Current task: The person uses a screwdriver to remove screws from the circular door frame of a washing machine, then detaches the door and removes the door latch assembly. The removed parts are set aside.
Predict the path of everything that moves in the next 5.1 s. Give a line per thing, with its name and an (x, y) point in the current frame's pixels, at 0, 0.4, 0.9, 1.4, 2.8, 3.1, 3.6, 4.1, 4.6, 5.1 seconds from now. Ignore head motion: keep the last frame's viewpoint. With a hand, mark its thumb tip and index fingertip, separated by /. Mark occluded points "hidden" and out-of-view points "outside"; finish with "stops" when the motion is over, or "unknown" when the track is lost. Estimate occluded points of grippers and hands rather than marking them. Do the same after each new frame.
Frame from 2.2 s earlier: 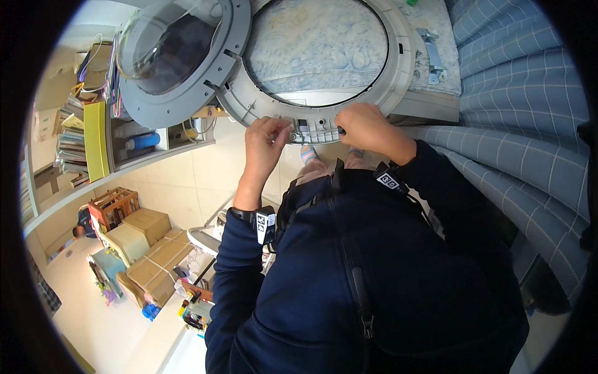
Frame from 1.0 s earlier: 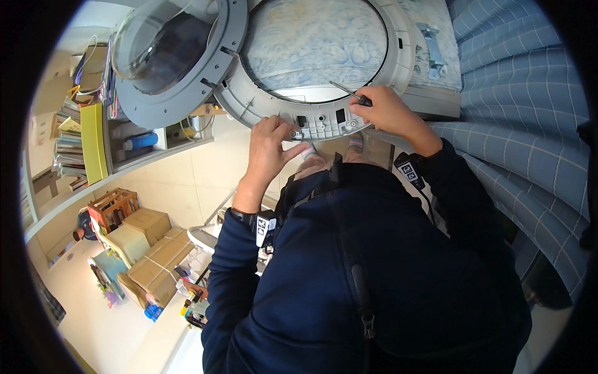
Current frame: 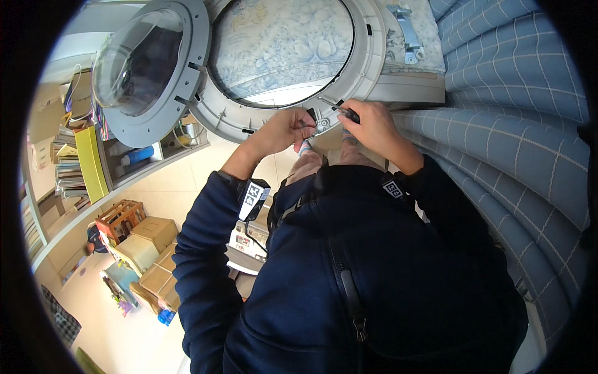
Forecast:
black-handled screwdriver: (342, 109) (341, 109) (342, 111) (342, 109) (344, 113) (348, 108) (434, 77) (422, 67) (401, 80) (300, 137)
left hand: (315, 132)/(314, 129) (318, 136)/(313, 131) (315, 133)/(312, 130) (316, 132)/(312, 129) (321, 135)/(317, 132) (320, 134)/(316, 128) (235, 118)/(233, 109) (247, 137)/(244, 129) (250, 142)/(246, 131) (265, 138)/(264, 135)
right hand: (340, 116)/(344, 110) (338, 114)/(343, 109) (340, 115)/(348, 113) (340, 112)/(345, 111) (333, 119)/(331, 125) (332, 117)/(334, 119) (417, 66)/(414, 70) (409, 55)/(406, 61) (376, 76)/(376, 72) (285, 142)/(285, 142)

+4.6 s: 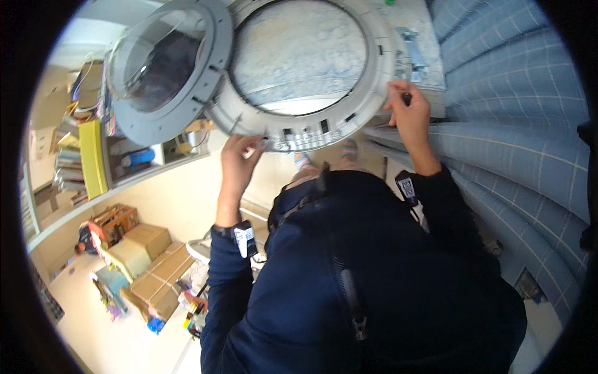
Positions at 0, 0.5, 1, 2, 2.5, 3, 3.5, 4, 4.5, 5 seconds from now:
black-handled screwdriver: (407, 96) (312, 146) (314, 144) (309, 115) (417, 75) (439, 70) (436, 65) (378, 132) (334, 150) (364, 158)
curved metal hinge bracket: (415, 52) (415, 52) (415, 52) (415, 52) (415, 52) (415, 52) (418, 49) (326, 147) (304, 178) (309, 168)
small white hinge bushing: (280, 146) (286, 145) (288, 146) (290, 123) (403, 65) (402, 58) (402, 58) hidden hidden hidden
left hand: (263, 148)/(260, 138) (277, 146)/(276, 143) (282, 145)/(277, 147) (288, 113)/(285, 123) (251, 110)/(254, 107) (229, 132)/(232, 128) (234, 139)/(237, 136) (274, 180)/(275, 153) (294, 183)/(297, 170) (298, 177)/(300, 162)
right hand: (385, 92)/(385, 89) (298, 150)/(296, 150) (293, 143)/(299, 150) (291, 129)/(298, 130) (396, 69)/(402, 75) (421, 62)/(432, 67) (423, 60)/(432, 59) (362, 141)/(361, 136) (329, 173)/(324, 164) (348, 164)/(347, 165)

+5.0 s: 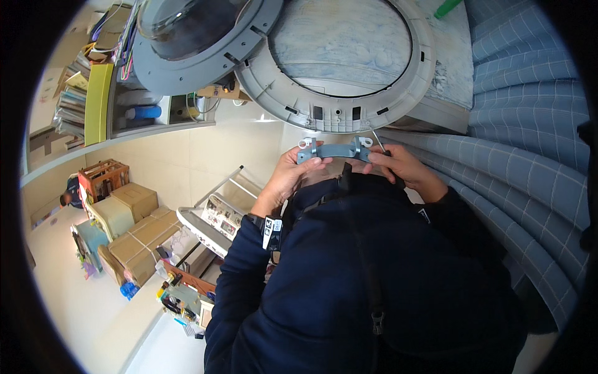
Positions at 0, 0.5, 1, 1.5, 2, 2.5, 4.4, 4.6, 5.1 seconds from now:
black-handled screwdriver: (387, 153) (387, 147) (383, 143) (382, 144) (382, 142) (381, 144) (364, 168) (359, 169) (326, 191)
curved metal hinge bracket: (335, 151) (338, 141) (340, 140) (339, 140) (339, 140) (339, 146) (330, 168) (326, 174) (298, 193)
left hand: (318, 158)/(322, 144) (317, 147)/(325, 141) (319, 146)/(322, 137) (318, 156)/(322, 135) (312, 159)/(320, 137) (314, 162)/(324, 140) (305, 160)/(308, 157) (302, 162)/(306, 161) (271, 174)/(287, 171)
right hand: (371, 156)/(367, 157) (370, 143)/(365, 145) (366, 150)/(366, 142) (366, 152)/(367, 144) (366, 150)/(366, 142) (366, 153)/(366, 144) (357, 176)/(355, 174) (354, 177)/(349, 178) (315, 193)/(312, 191)

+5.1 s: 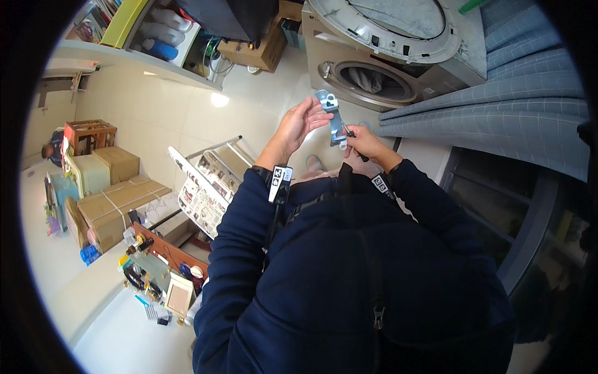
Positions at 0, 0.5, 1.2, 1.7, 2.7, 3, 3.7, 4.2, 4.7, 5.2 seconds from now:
black-handled screwdriver: (353, 138) (372, 129) (408, 86) (405, 79) (417, 100) (418, 99) (416, 101) (413, 107) stops
curved metal hinge bracket: (335, 120) (343, 110) (375, 97) (375, 86) (384, 74) (382, 74) (381, 73) (382, 77) stops
left hand: (309, 96)/(322, 101) (311, 91)/(316, 92) (358, 114)/(362, 116) (355, 99)/(359, 103) (356, 69)/(354, 74) (352, 68)/(354, 76) (352, 62)/(358, 72) (356, 73)/(357, 79) stops
right hand: (342, 138)/(338, 138) (359, 120)/(357, 121) (389, 83)/(396, 87) (387, 76)/(396, 77) (409, 84)/(406, 91) (410, 81)/(405, 91) (409, 80)/(403, 87) (404, 88)/(400, 95) stops

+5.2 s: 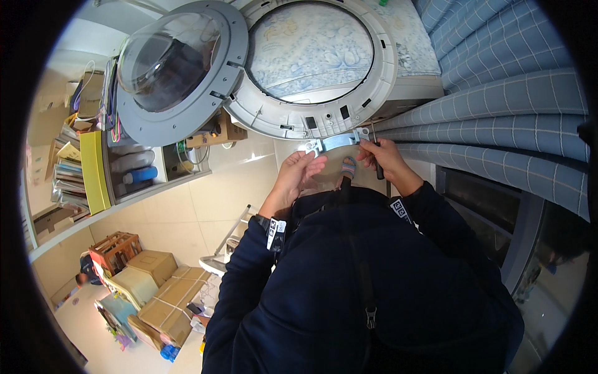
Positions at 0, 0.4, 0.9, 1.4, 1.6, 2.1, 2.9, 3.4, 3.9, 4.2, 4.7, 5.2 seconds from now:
left hand: (311, 152)/(316, 155) (311, 153)/(314, 156) (311, 154)/(315, 157) (310, 155)/(313, 158) (310, 155)/(312, 157) (310, 161)/(310, 162) (310, 158)/(312, 165) (317, 162)/(316, 168) (315, 162)/(315, 170) (314, 160)/(314, 168) (310, 149)/(314, 154) (310, 147)/(314, 155)
right hand: (361, 139)/(362, 147) (360, 139)/(361, 147) (361, 140)/(362, 150) (361, 143)/(362, 152) (362, 144)/(362, 152) (362, 149)/(360, 151) (364, 149)/(363, 158) (367, 151)/(369, 158) (366, 150)/(367, 157) (366, 149)/(367, 156) (365, 140)/(366, 148) (365, 130)/(368, 144)

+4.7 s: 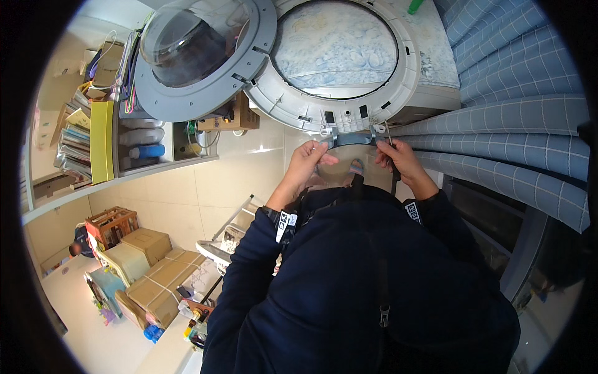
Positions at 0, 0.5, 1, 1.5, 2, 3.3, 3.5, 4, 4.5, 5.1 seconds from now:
left hand: (325, 143)/(328, 150) (325, 142)/(328, 150) (327, 142)/(328, 149) (327, 143)/(331, 143) (327, 142)/(330, 139) (336, 148)/(334, 139) (334, 149)/(333, 139) (333, 142)/(334, 135) (332, 141)/(331, 135) (332, 139)/(336, 136)
right hand: (380, 142)/(380, 150) (381, 132)/(382, 146) (380, 131)/(379, 145) (378, 132)/(375, 142) (377, 134)/(376, 146) (374, 140)/(373, 138) (374, 141)/(373, 138) (374, 135)/(371, 139) stops

